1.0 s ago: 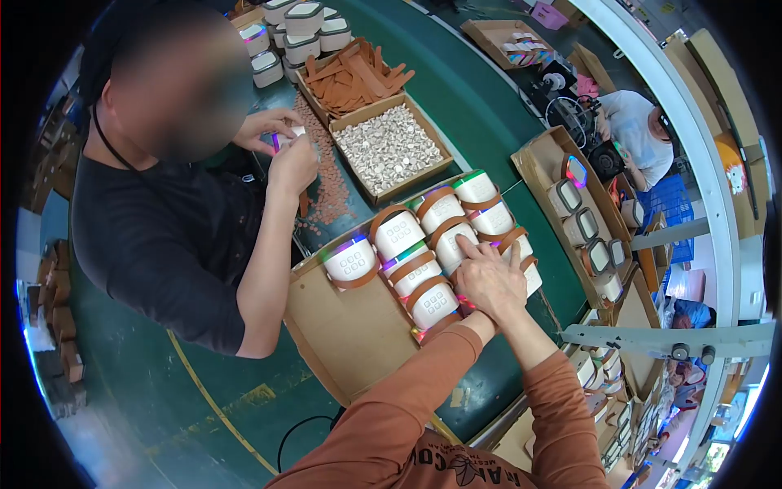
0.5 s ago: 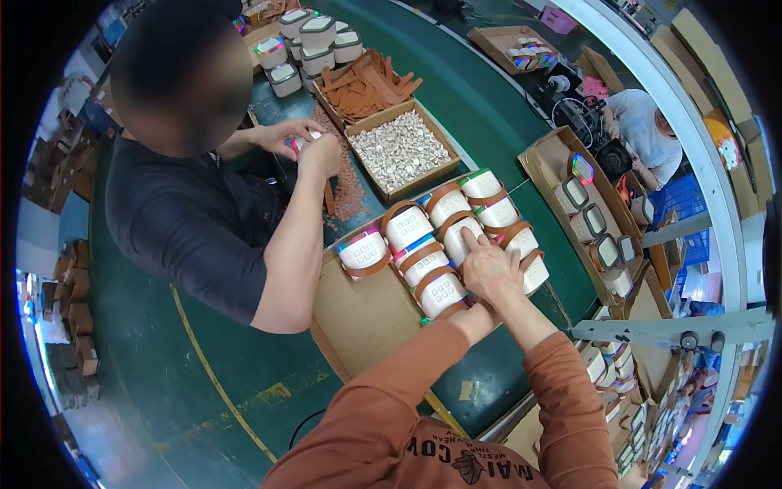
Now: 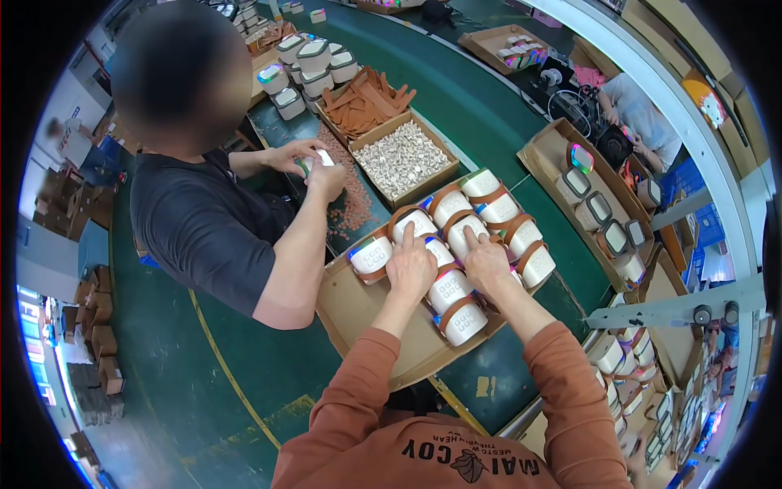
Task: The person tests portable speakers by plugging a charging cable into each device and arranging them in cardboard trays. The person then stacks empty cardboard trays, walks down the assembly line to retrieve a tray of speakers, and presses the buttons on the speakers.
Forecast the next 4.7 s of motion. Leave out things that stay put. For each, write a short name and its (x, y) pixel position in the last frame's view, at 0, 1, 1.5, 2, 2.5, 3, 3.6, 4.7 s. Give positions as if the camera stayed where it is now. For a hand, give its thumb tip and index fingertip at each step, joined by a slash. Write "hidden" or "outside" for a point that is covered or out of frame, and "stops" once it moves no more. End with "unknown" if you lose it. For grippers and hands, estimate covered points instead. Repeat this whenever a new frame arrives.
white portable speaker with brown strap: (467, 236) (467, 236) (467, 236) (467, 236) (467, 236) (467, 236) (486, 241) (535, 366)
left hand: (427, 255)/(419, 244) (432, 258)/(423, 259) (431, 257)/(422, 260) (431, 258)/(422, 260) (432, 258)/(422, 261) (442, 248)/(432, 240) (468, 246)/(478, 240) (546, 411)/(557, 306)
right hand: (473, 264)/(473, 256) (473, 262)/(472, 259) (473, 264)/(473, 257) (472, 262)/(473, 257) (472, 264)/(472, 259) (470, 263)/(471, 260) (515, 248)/(523, 233) (525, 403)/(569, 338)

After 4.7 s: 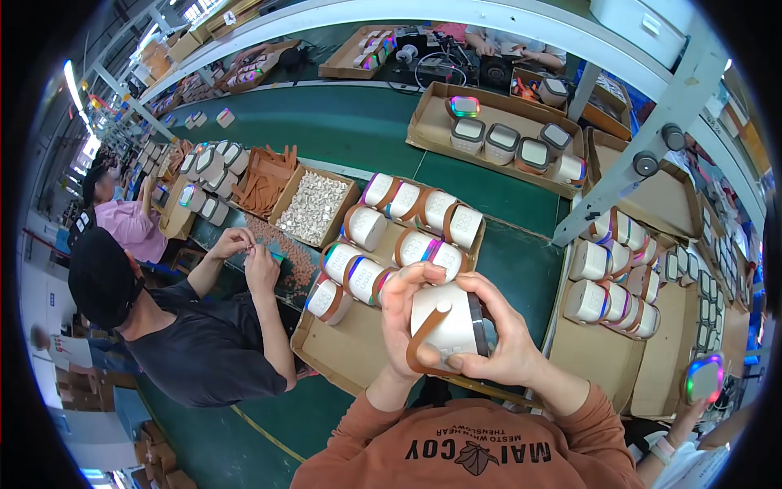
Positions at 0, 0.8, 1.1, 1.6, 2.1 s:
white portable speaker with brown strap: (447, 324) (467, 328) (470, 327) (474, 322) (509, 326)
left hand: (436, 365)/(417, 264) (444, 386)/(448, 271) (448, 382)/(453, 269) (451, 374)/(458, 266) (512, 335)/(505, 280)
right hand: (455, 361)/(463, 283) (471, 371)/(492, 295) (473, 370)/(496, 291) (475, 367)/(498, 288) (513, 354)/(531, 295)

